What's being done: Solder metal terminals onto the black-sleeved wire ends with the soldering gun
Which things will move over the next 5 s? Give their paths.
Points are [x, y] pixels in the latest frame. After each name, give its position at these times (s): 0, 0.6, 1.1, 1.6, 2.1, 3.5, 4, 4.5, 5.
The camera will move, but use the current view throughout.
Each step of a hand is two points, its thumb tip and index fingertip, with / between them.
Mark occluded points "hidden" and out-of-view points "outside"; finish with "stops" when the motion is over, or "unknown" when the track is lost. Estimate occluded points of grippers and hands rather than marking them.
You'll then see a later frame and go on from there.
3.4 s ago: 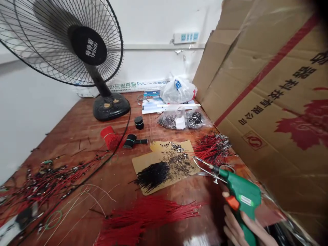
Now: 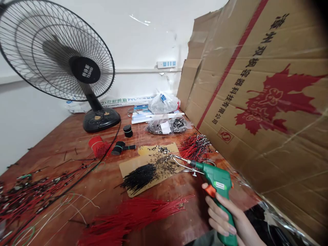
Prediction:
green soldering gun: [217, 181] [219, 181] [228, 184] [226, 183] [227, 180] [222, 187] [216, 176] [219, 174] [220, 175]
right hand: [215, 192]/[203, 185] [216, 193]/[207, 192] [222, 191]/[210, 181] [219, 192]/[208, 183] [221, 186]/[212, 184] [217, 197]/[219, 205] [209, 184]/[204, 182] [211, 182]/[204, 177] [213, 182]/[206, 177]

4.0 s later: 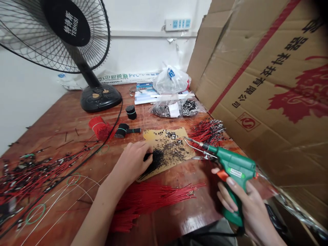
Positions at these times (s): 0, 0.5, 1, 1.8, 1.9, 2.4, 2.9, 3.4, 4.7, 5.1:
green soldering gun: [234, 168] [237, 166] [239, 167] [244, 170] [244, 171] [238, 168] [241, 167] [243, 168] [241, 175] [239, 175]
left hand: [151, 155]/[151, 156] [152, 152]/[150, 154] [150, 151]/[152, 142] [152, 151]/[155, 141] [153, 150]/[157, 140] [172, 151]/[171, 153] [177, 151]/[172, 151] [176, 152]/[172, 155] [178, 161]/[171, 160] [175, 152]/[175, 157]
right hand: [225, 176]/[217, 172] [228, 174]/[218, 168] [230, 174]/[220, 168] [233, 178]/[224, 169] [233, 178]/[224, 170] [230, 178]/[220, 171] [232, 177]/[222, 169] [235, 176]/[224, 169] [232, 185]/[221, 179] [232, 184]/[221, 180]

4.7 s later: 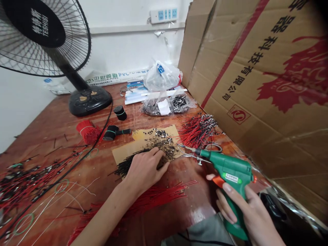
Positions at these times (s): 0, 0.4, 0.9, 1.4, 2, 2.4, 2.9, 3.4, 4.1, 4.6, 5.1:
green soldering gun: [230, 172] [229, 171] [229, 173] [228, 175] [223, 174] [222, 173] [222, 171] [223, 172] [228, 174] [219, 145] [208, 142]
left hand: [168, 161]/[161, 160] [165, 152]/[165, 156] [167, 154]/[168, 155] [167, 154]/[169, 156] [168, 154]/[170, 157] [168, 153]/[170, 156] [168, 154]/[170, 157] [168, 154]/[169, 158] [167, 153]/[167, 158] [174, 162]/[177, 165] [177, 166]/[180, 168]
right hand: [221, 183]/[211, 176] [221, 182]/[212, 177] [221, 184]/[218, 188] [221, 188]/[226, 205] [218, 188]/[219, 199] [217, 186]/[220, 199] [216, 185]/[220, 198] [217, 185]/[217, 192] [219, 188]/[219, 191] [198, 163]/[205, 157] [190, 158]/[195, 152]

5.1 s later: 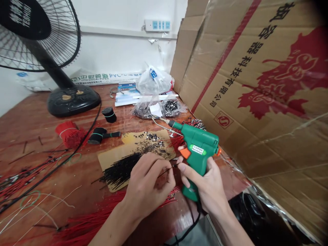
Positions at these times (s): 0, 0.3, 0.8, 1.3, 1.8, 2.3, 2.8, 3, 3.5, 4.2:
green soldering gun: [198, 145] [196, 143] [192, 142] [189, 142] [188, 142] [201, 142] [202, 148] [198, 149] [200, 151] [199, 148]
black wire with metal terminal: [163, 172] [163, 171] [170, 170] [162, 184] [160, 184] [158, 167] [156, 166] [155, 167] [156, 170] [159, 169]
left hand: [168, 170]/[171, 171] [168, 170]/[172, 170] [168, 171]/[174, 170] [168, 170]/[172, 171] [166, 168]/[170, 171] [167, 167]/[170, 168] [164, 166]/[167, 164] [163, 168]/[167, 165] [163, 171]/[167, 169] [168, 168]/[170, 172]
right hand: [180, 161]/[186, 155] [180, 161]/[186, 158] [179, 159]/[182, 153] [174, 158]/[178, 152] [174, 158]/[178, 152] [180, 158]/[184, 152] [176, 164]/[187, 169] [171, 166]/[181, 164] [171, 169]/[178, 165] [172, 170]/[180, 165]

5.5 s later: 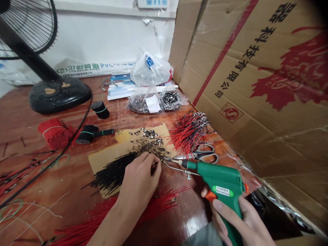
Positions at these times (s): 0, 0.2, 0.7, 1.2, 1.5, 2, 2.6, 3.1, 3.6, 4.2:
green soldering gun: [221, 184] [220, 183] [220, 183] [219, 181] [220, 181] [229, 181] [221, 165] [223, 165] [224, 167] [228, 170]
left hand: [156, 162]/[157, 168] [156, 163]/[156, 169] [156, 163]/[157, 169] [156, 162]/[157, 169] [156, 162]/[156, 169] [156, 163]/[158, 169] [155, 159]/[156, 161] [154, 161]/[157, 161] [157, 159]/[159, 160] [138, 207]/[140, 204]
right hand: [214, 198]/[218, 215] [214, 198]/[216, 212] [213, 198]/[216, 212] [213, 197]/[217, 215] [214, 198]/[212, 206] [220, 198]/[214, 196] [211, 175]/[204, 170] [212, 177]/[204, 171] [213, 178]/[203, 169] [216, 180]/[206, 169]

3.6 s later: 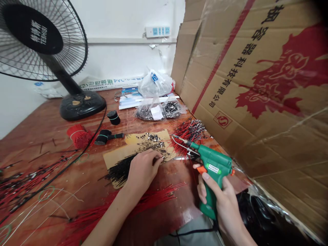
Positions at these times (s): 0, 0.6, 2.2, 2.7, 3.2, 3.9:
loose bunch of short red wires: hidden [110, 217] [46, 199] [75, 172] stops
left hand: [160, 158]/[161, 160] [143, 194]/[144, 193] [54, 203]/[56, 188] [80, 183]/[77, 165] [123, 214]/[130, 198] [79, 170]/[83, 164]

